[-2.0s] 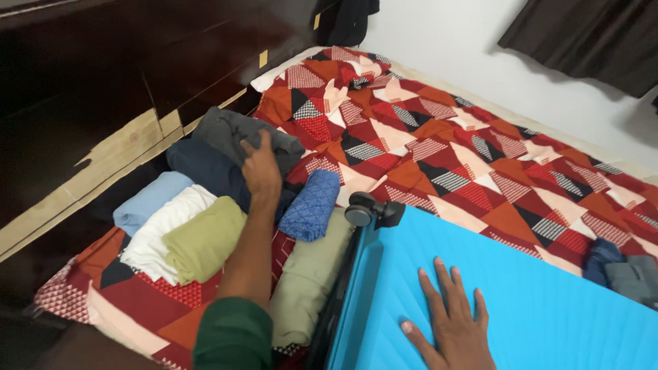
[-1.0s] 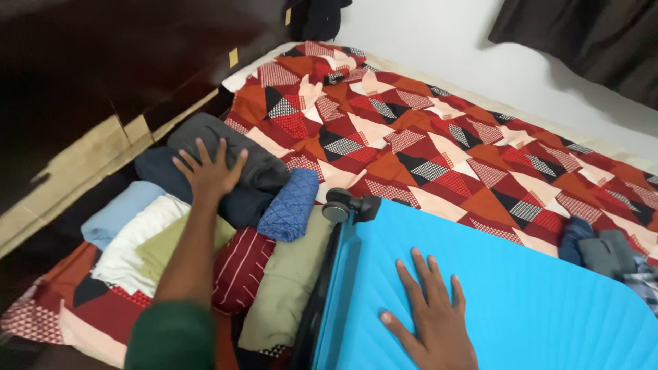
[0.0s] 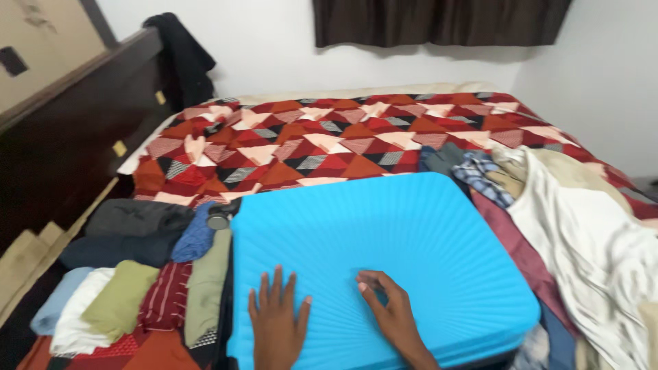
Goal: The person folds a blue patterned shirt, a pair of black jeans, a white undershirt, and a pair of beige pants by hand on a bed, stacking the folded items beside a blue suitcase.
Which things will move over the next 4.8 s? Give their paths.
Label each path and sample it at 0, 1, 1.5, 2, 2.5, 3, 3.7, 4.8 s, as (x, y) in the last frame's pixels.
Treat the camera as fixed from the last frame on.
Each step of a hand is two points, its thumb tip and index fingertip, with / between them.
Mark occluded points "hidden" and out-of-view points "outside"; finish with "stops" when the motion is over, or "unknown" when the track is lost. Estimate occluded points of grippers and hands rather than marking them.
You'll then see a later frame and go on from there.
white undershirt: (586, 252) (586, 252) (586, 252) (586, 252) (586, 252) (586, 248) (344, 332) (347, 261)
left hand: (308, 300)/(291, 275) (304, 305)/(287, 278) (305, 303)/(286, 278) (319, 296)/(303, 272) (432, 303)/(415, 276) (421, 300)/(408, 277) (296, 275)/(307, 282) (277, 208)/(264, 184)
right hand: (361, 286)/(361, 275) (430, 329)/(420, 327) (482, 353)/(479, 349) (525, 308)/(526, 303) (651, 298)/outside (589, 238)/(596, 243) (395, 335)/(392, 331) (415, 241)/(424, 214)

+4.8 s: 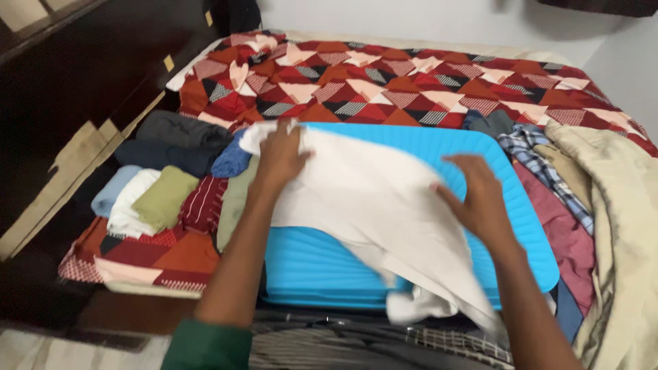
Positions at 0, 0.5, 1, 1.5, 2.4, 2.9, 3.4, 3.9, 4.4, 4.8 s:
white undershirt: (372, 206) (362, 223) (367, 229) (380, 233) (377, 228) (396, 216) (401, 226) (396, 224) (407, 225) (398, 232)
left hand: (313, 151)/(303, 128) (302, 225)/(297, 206) (300, 239)/(295, 230) (313, 236)/(308, 231) (350, 241)/(345, 211) (382, 217)/(372, 190) (356, 229)/(347, 210) (270, 184)/(255, 179) (334, 147)/(321, 121) (339, 150)/(338, 136)
right hand: (438, 188)/(450, 164) (456, 326)/(468, 299) (500, 284)/(501, 276) (572, 244)/(559, 238) (443, 255)/(462, 224) (480, 216)/(479, 193) (498, 223)/(503, 212) (486, 165)/(484, 153) (508, 160)/(512, 157) (507, 174)/(510, 164)

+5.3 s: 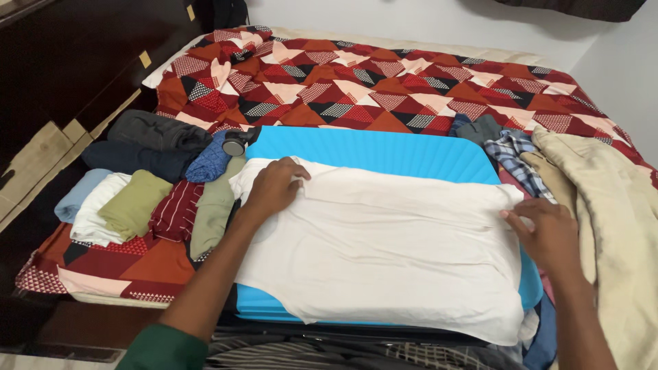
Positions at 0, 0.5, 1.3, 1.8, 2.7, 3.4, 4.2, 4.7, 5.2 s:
white undershirt: (382, 245) (383, 239) (387, 231) (389, 229) (379, 232) (379, 235) (373, 218) (376, 221) (376, 226)
left hand: (300, 182)/(307, 177) (329, 180)/(319, 155) (311, 341)/(321, 294) (309, 305)/(314, 296) (300, 250)/(301, 252) (312, 259)/(310, 262) (299, 214)/(297, 218) (296, 213)/(294, 218) (302, 213)/(300, 220)
right hand: (503, 218)/(512, 216) (459, 200)/(477, 179) (510, 297)/(550, 283) (546, 322)/(542, 319) (512, 322)/(533, 281) (577, 305)/(567, 304) (507, 261)/(519, 248) (543, 262)/(543, 254) (535, 275)/(534, 261)

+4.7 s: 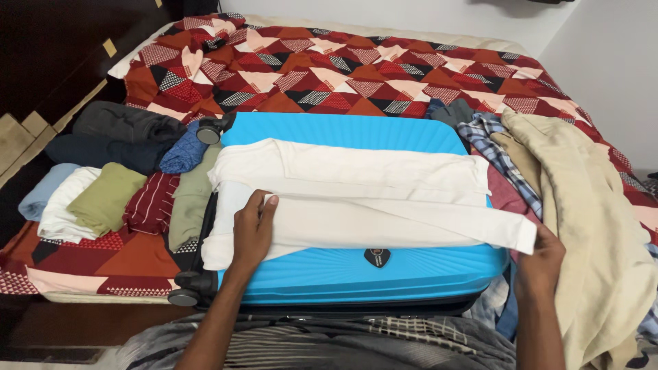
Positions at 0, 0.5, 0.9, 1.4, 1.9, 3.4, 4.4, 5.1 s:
white undershirt: (355, 201) (356, 205) (358, 210) (360, 222) (358, 228) (362, 222) (363, 206) (359, 201)
left hand: (274, 197)/(273, 202) (281, 196)/(279, 204) (278, 199)/(277, 208) (297, 279)/(293, 273) (300, 290)/(275, 276) (300, 224)/(287, 231) (302, 186)/(292, 187) (297, 177)/(283, 180)
right hand: (513, 231)/(513, 224) (506, 244)/(505, 230) (530, 268)/(502, 281) (525, 259)/(523, 256) (519, 261)/(514, 264) (482, 307)/(480, 303) (554, 246)/(551, 244) (504, 219)/(513, 224)

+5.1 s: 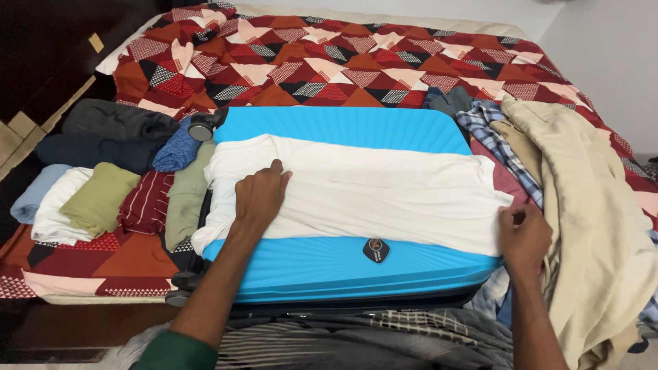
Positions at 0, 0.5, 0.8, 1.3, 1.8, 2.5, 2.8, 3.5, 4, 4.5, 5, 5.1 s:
white undershirt: (355, 195) (355, 197) (358, 195) (357, 195) (356, 194) (355, 193) (389, 192) (388, 198) (364, 215) (361, 201) (365, 203) (365, 205)
left hand: (290, 173)/(277, 176) (288, 209)/(276, 196) (252, 251)/(246, 232) (214, 235)/(197, 233) (180, 244)/(175, 237) (216, 176)/(225, 164) (352, 224)/(343, 183) (280, 249)/(285, 229) (238, 225)/(240, 227) (277, 189)/(263, 172) (276, 197)/(252, 177) (268, 201)/(237, 189)
right hand: (502, 209)/(512, 214) (479, 236)/(487, 223) (485, 257)/(483, 240) (491, 245)/(491, 233) (490, 242)/(491, 234) (456, 239)/(457, 219) (460, 239)/(460, 219) (498, 249)/(498, 235) (489, 236)/(490, 233) (434, 197)/(447, 172) (424, 207)/(432, 182) (415, 202)/(422, 177)

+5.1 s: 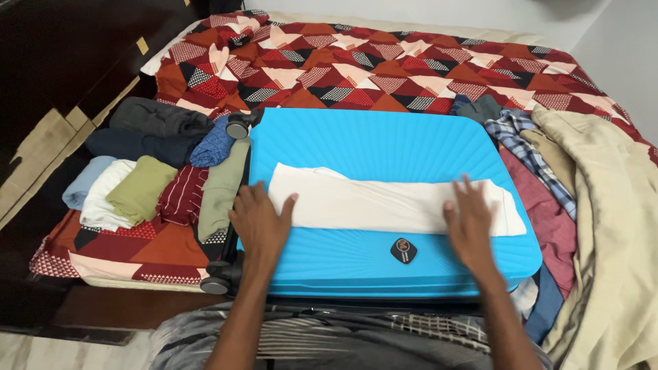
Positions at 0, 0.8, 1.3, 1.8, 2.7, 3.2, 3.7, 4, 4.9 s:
white undershirt: (391, 203) (410, 204) (416, 203) (419, 205) (434, 207) (427, 206) (417, 212) (413, 211) (442, 197)
left hand: (295, 197)/(266, 184) (334, 189)/(326, 165) (350, 196)/(349, 175) (315, 213)/(317, 186) (352, 210)/(351, 187) (394, 213)/(391, 185) (407, 218)/(393, 187) (354, 214)/(347, 193) (447, 217)/(438, 184)
right hand: (442, 203)/(449, 178) (369, 187)/(331, 178) (398, 194)/(361, 169) (407, 193)/(360, 179) (432, 201)/(394, 184) (447, 204)/(387, 192) (441, 209)/(411, 197) (389, 218)/(404, 199) (459, 220)/(469, 209)

